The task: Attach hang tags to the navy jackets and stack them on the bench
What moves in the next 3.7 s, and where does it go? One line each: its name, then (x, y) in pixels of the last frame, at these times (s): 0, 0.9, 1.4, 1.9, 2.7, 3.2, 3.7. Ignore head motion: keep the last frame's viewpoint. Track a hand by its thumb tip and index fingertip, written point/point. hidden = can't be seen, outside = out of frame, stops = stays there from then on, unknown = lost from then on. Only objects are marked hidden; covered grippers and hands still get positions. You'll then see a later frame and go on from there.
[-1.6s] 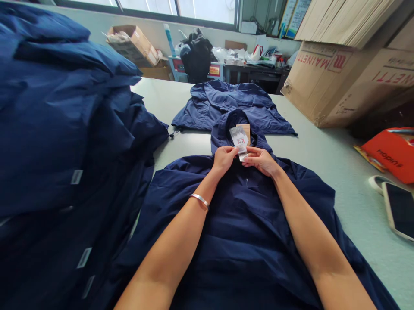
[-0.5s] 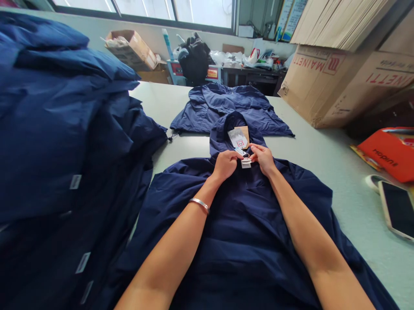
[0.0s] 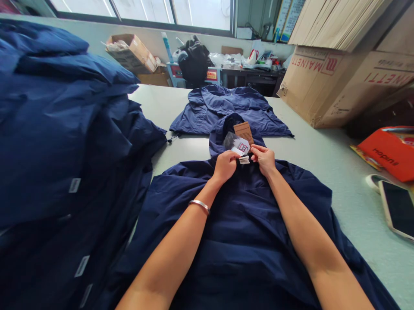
white and brown hang tags: (241, 139) (248, 147) (251, 143) (256, 145) (255, 144) (254, 144) (243, 147)
left hand: (232, 160)/(241, 159) (231, 148)/(230, 149) (230, 150)/(226, 142) (240, 163)/(238, 155) (239, 163)/(238, 155) (239, 162)/(236, 154) (231, 156)/(232, 151)
right hand: (249, 148)/(250, 146) (255, 148)/(257, 147) (258, 141)/(259, 143) (261, 143)/(262, 142) (260, 144)/(260, 140) (261, 147)/(258, 142) (256, 145)/(254, 141)

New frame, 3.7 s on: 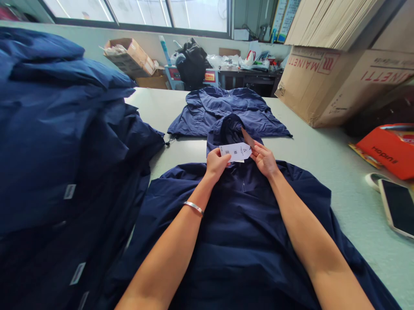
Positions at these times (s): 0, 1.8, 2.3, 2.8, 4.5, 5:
navy hooded jacket: (243, 234) (243, 262) (245, 259) (248, 303) hidden hidden
white and brown hang tags: (239, 150) (210, 238) (210, 238) (210, 238) hidden hidden
left hand: (229, 158)/(230, 152) (209, 163)/(207, 158) unknown
right hand: (254, 146)/(253, 142) (270, 169)/(272, 157) (281, 205)/(282, 167) (293, 226)/(281, 216) unknown

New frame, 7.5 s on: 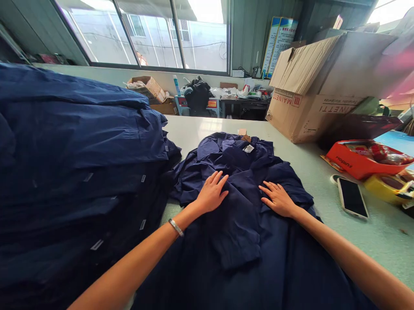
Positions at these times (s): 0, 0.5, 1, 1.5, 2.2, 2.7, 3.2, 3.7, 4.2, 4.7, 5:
navy jacket: (243, 224) (243, 218) (242, 207) (239, 197) stops
left hand: (227, 194)/(229, 183) (228, 186)/(228, 178) (239, 162)/(244, 157) (237, 157)/(241, 150) (242, 154)/(244, 153) (240, 152)/(240, 153) (240, 152)/(240, 154) (243, 156)/(243, 154) (243, 153)/(242, 155) (241, 150)/(240, 156) (242, 150)/(240, 156)
right hand: (262, 199)/(258, 187) (255, 166)/(254, 163) (244, 150)/(244, 149) (245, 157)/(248, 153) stops

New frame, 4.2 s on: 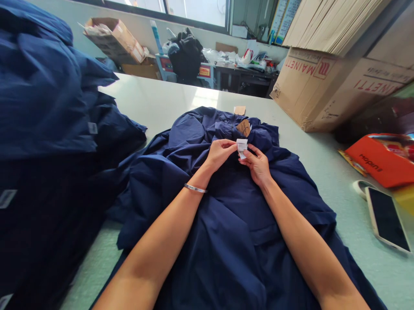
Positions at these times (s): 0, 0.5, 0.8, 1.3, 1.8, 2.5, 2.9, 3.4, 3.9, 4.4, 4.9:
white and brown hang tags: (245, 127) (245, 127) (245, 127) (245, 127) (250, 139) (250, 132) (243, 141) (252, 140) stops
left hand: (242, 144)/(239, 146) (239, 139)/(236, 148) (240, 139)/(236, 148) (240, 141)/(237, 147) (243, 162)/(245, 167) (231, 142)/(234, 141) (213, 127)/(230, 142) (218, 140)/(219, 146) (216, 140)/(216, 146) (216, 140)/(217, 145) (219, 140)/(221, 146)
right hand: (243, 150)/(246, 145) (243, 152)/(245, 145) (243, 151)/(245, 145) (246, 149)/(249, 144) (253, 143)/(258, 134) (260, 143)/(260, 144) (250, 147)/(254, 149) (259, 144)/(258, 146) (260, 150)/(260, 145) (261, 150)/(260, 144) (262, 145)/(257, 142)

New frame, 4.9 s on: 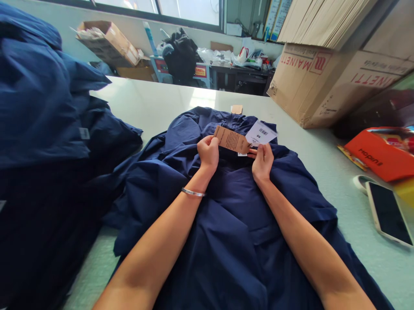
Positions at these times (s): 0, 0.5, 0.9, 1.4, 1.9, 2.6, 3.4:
navy jacket: (228, 224) (228, 224) (228, 224) (228, 224) (230, 243) (238, 260) (229, 254)
white and brown hang tags: (246, 138) (233, 148) (236, 145) (236, 148) (235, 153) stops
left hand: (216, 140)/(218, 146) (210, 133)/(213, 127) (223, 139)/(216, 127) (230, 149)/(228, 142) (214, 152)/(216, 149) (179, 171)/(179, 156) (187, 180)/(181, 148)
right hand: (260, 143)/(255, 141) (244, 150)/(244, 137) (245, 149)/(248, 136) (241, 152)/(244, 140) outside/(219, 308) (302, 168)/(304, 156) (275, 176)/(274, 165)

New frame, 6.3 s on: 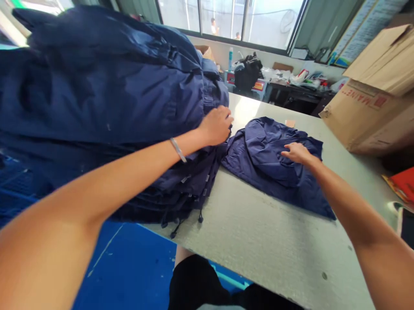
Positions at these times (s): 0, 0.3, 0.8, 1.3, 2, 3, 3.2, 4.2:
navy jacket: (116, 90) (223, 89) stops
navy jacket: hidden (280, 165) (280, 215) (278, 210) (275, 198) (282, 205) stops
white and brown hang tags: (290, 123) (290, 123) (290, 123) (290, 123) hidden (290, 165) (287, 165) (293, 162)
left hand: (228, 131)/(230, 122) (264, 171)/(263, 164) (269, 225)/(267, 222) (285, 157)/(286, 149) (284, 163)/(281, 154) (295, 157)/(291, 164) (295, 163)/(291, 165) (296, 157)/(290, 160)

